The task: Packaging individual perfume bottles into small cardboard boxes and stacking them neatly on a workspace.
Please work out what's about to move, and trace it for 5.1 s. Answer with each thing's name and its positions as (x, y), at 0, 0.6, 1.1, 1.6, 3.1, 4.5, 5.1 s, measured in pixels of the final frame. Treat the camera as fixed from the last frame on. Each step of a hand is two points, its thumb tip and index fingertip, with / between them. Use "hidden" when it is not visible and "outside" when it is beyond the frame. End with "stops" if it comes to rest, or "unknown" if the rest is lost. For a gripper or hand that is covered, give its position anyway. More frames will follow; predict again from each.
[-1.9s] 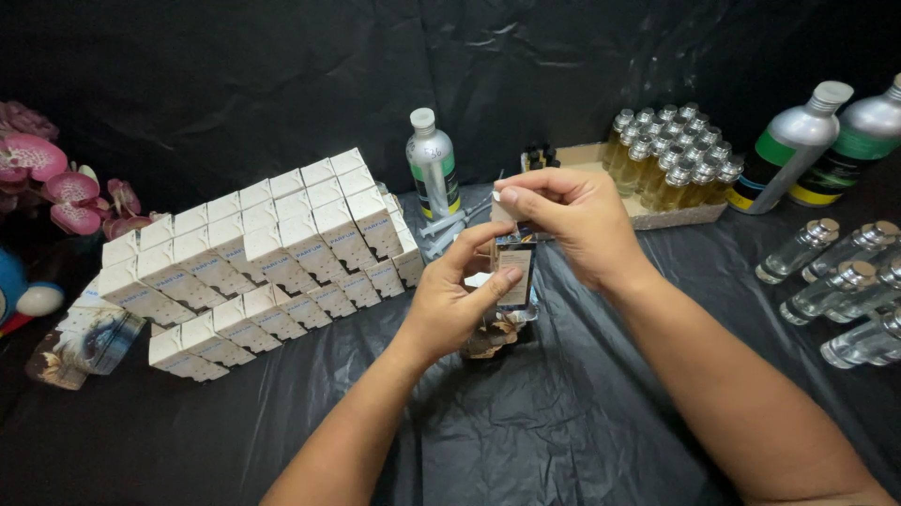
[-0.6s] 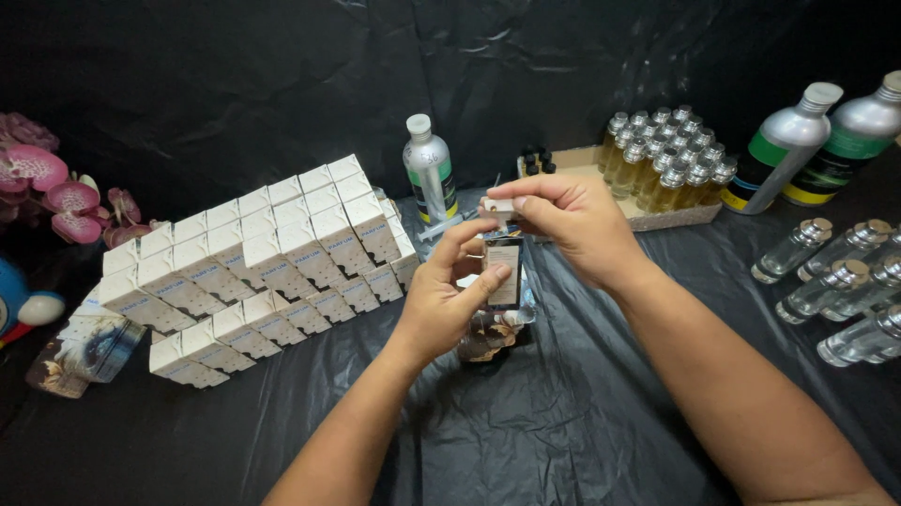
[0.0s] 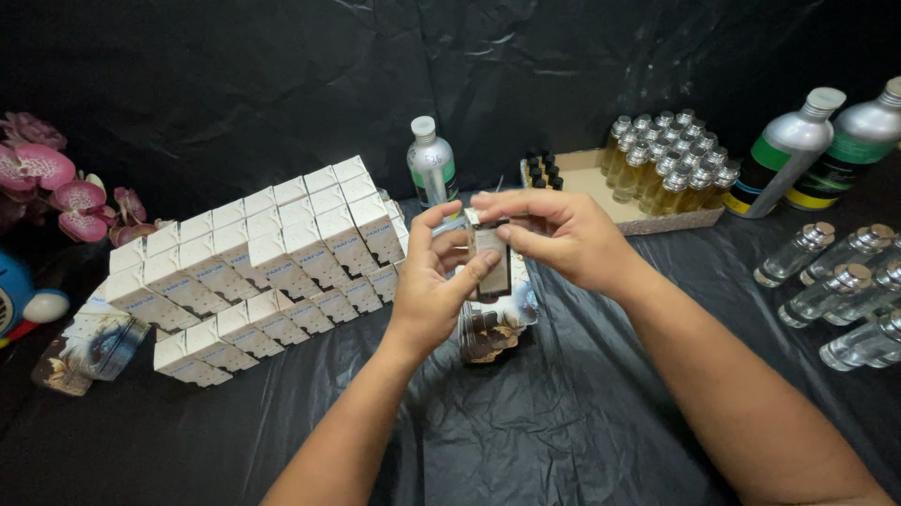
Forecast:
small printed perfume box: (490, 259) (488, 236) (472, 232) (208, 223) (237, 281) (245, 281) (245, 281)
small printed perfume box: (498, 312) (498, 312) (498, 312) (498, 312) (498, 312) (502, 271) (570, 218)
left hand: (493, 254)/(459, 211) (465, 237)/(463, 230) (478, 252)/(455, 181) (239, 247)/(164, 188) (249, 311)/(201, 265) (469, 281)/(451, 271) (537, 238)/(517, 206)
right hand: (496, 233)/(480, 216) (499, 224)/(494, 188) (496, 215)/(484, 163) (497, 237)/(492, 229) (497, 272)/(487, 255) (499, 268)/(505, 206) (519, 208)/(524, 156)

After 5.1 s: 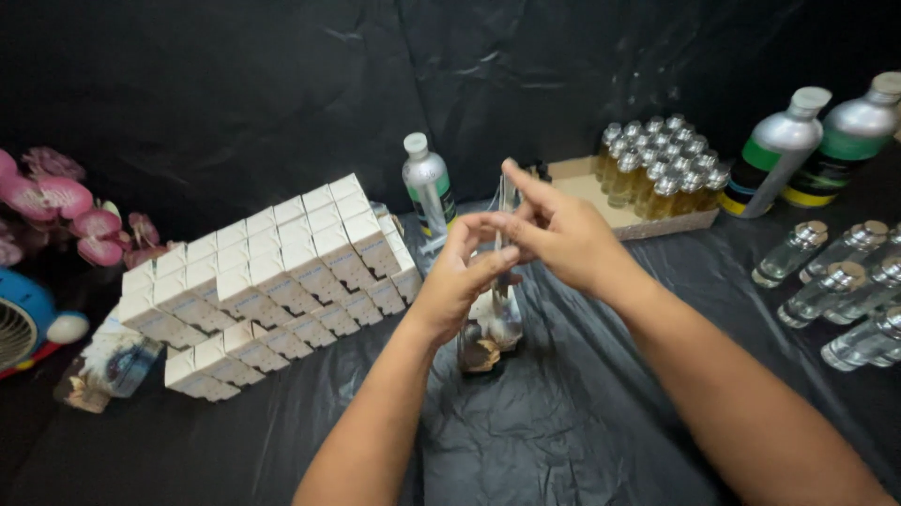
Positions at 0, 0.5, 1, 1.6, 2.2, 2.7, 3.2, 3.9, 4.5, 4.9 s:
small printed perfume box: (503, 239) (497, 227) (508, 233) (489, 228) (479, 224) (475, 240) (481, 252) (490, 264) (506, 278) (507, 279)
left hand: (518, 250)/(502, 219) (519, 257)/(486, 201) (520, 272)/(505, 225) (458, 230)/(432, 195) (486, 247)/(442, 179) (469, 241)/(457, 185) (478, 247)/(464, 191) (488, 255)/(487, 222) (508, 273)/(506, 240) (507, 275)/(506, 239)
right hand: (502, 220)/(507, 170) (490, 242)/(519, 149) (509, 222)/(543, 137) (525, 248)/(526, 152) (477, 269)/(477, 175) (490, 259)/(483, 188) (494, 261)/(484, 218) (498, 264)/(493, 209) (501, 214)/(501, 194) (510, 212)/(505, 197)

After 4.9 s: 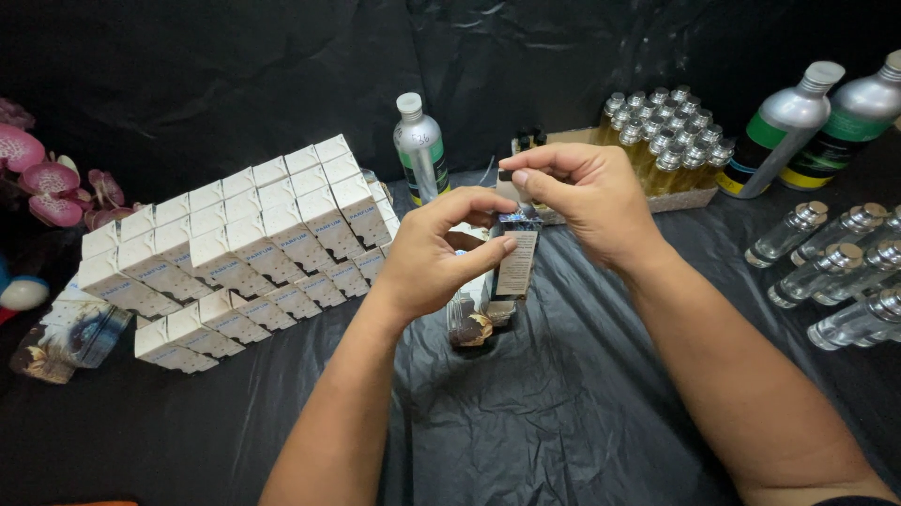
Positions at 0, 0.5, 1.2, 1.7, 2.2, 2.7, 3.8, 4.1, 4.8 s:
small printed perfume box: (515, 247) (508, 242) (503, 241) (503, 238) (482, 209) (505, 210) (480, 195) (483, 204) (501, 238)
small black-capped perfume bottle: hidden hidden hidden hidden hidden hidden (564, 152) (553, 135) (503, 199)
left hand: (512, 244)/(511, 206) (501, 231)/(485, 198) (493, 226)/(483, 182) (494, 222)/(486, 173) (465, 195)/(443, 172) (487, 243)/(486, 204) (491, 239)/(476, 202) (489, 241)/(483, 197) (512, 251)/(505, 206)
right hand: (516, 177)/(511, 160) (526, 178)/(498, 159) (523, 197)/(500, 183) (505, 188)/(498, 177) (505, 259)/(497, 144) (525, 191)/(530, 95) (565, 143)/(571, 127) (566, 124)/(572, 95) (504, 192)/(508, 168)

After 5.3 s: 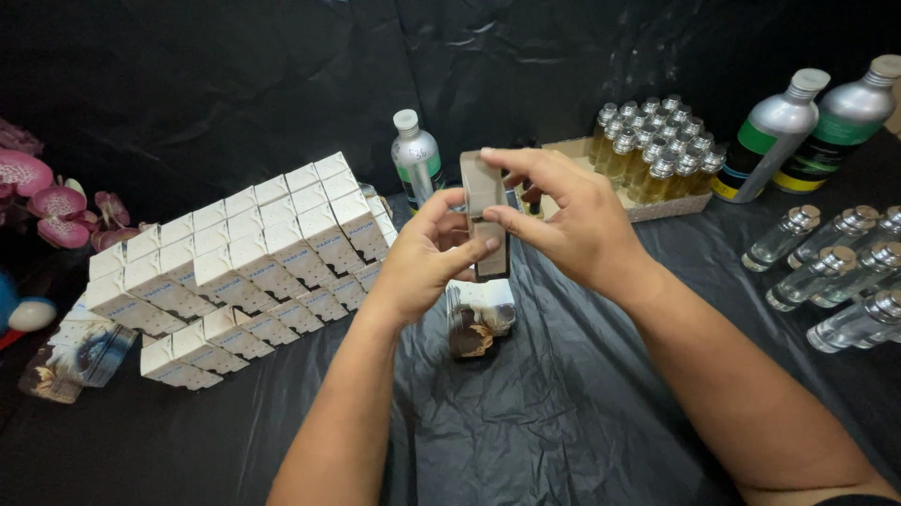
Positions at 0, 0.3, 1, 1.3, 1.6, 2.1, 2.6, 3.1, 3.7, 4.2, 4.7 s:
small printed perfume box: (487, 232) (484, 224) (492, 231) (504, 240) (519, 249) (525, 253) (519, 250) (508, 240) (491, 215) (484, 201) (474, 233)
left hand: (501, 244)/(486, 197) (498, 239)/(451, 156) (499, 239)/(476, 168) (509, 248)/(505, 196) (522, 258)/(522, 207) (529, 260)/(528, 210) (522, 257)/(519, 204) (510, 244)/(483, 196) (495, 226)/(468, 174) (491, 223)/(453, 160) (486, 251)/(471, 184)
right hand: (487, 210)/(485, 156) (490, 210)/(495, 143) (491, 220)/(496, 141) (520, 176)/(529, 124) (559, 128)/(538, 118) (516, 173)/(521, 158) (528, 172)/(516, 157) (524, 187)/(497, 174) (509, 199)/(491, 171) (496, 213)/(495, 152) (490, 218)/(477, 154)

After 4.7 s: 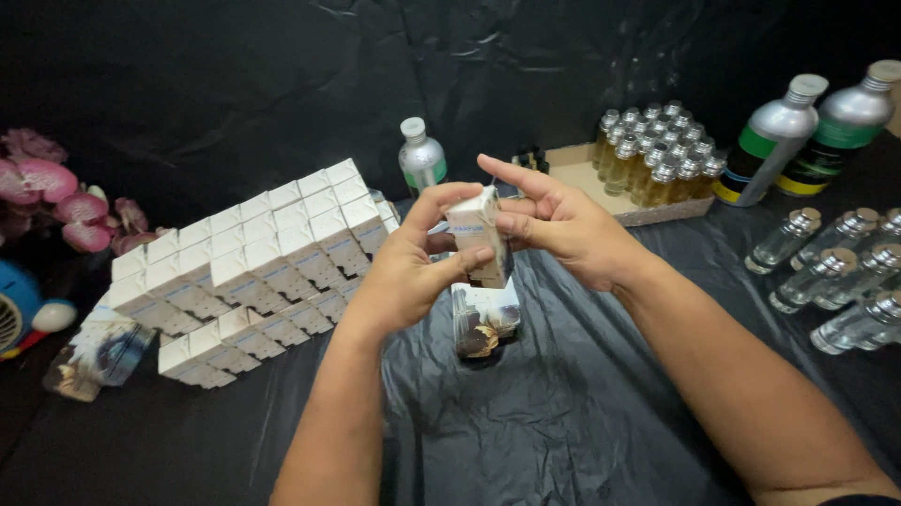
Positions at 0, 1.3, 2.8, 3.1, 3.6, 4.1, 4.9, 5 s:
small printed perfume box: (479, 236) (181, 306) (210, 298) stops
small printed perfume box: (486, 306) (486, 306) (486, 306) (486, 306) (486, 306) (477, 294) stops
left hand: (490, 253)/(475, 189) (177, 324)/(130, 293) (229, 324)/(175, 303) (229, 326)/(174, 302) (230, 327)/(219, 317) (477, 274)/(450, 268) (483, 285)/(447, 255) (478, 286)/(445, 251)
right hand: (494, 222)/(480, 160) (531, 276)/(532, 271) (532, 277)/(529, 271) (530, 278)/(530, 272) (499, 255)/(516, 256) (489, 290)/(499, 245) stops

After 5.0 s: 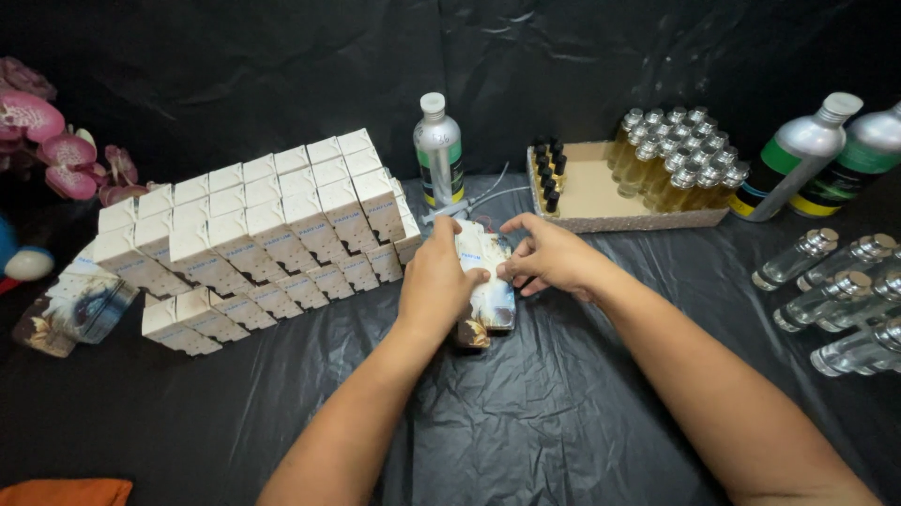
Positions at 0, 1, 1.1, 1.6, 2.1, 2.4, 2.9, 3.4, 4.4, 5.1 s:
small printed perfume box: (486, 277) (488, 268) (487, 266) (486, 260) (492, 225) (507, 219) (529, 255) (520, 248) (521, 234) (523, 214)
left hand: (486, 275)/(456, 235) (504, 299)/(470, 263) (503, 301)/(470, 254) (503, 290)/(472, 246) (503, 250)/(471, 209) (500, 232)/(498, 202) (522, 254)/(531, 214) (525, 262)/(522, 207) (532, 250)/(515, 221) (538, 254)/(504, 216)
right hand: (499, 275)/(503, 236) (508, 260)/(501, 234) (507, 260)/(501, 232) (501, 259)/(501, 228) (541, 176)/(536, 168) (522, 197)/(524, 155) (544, 219)/(550, 208) (534, 235)/(549, 161) (526, 202)/(531, 186) (525, 217)/(536, 144)

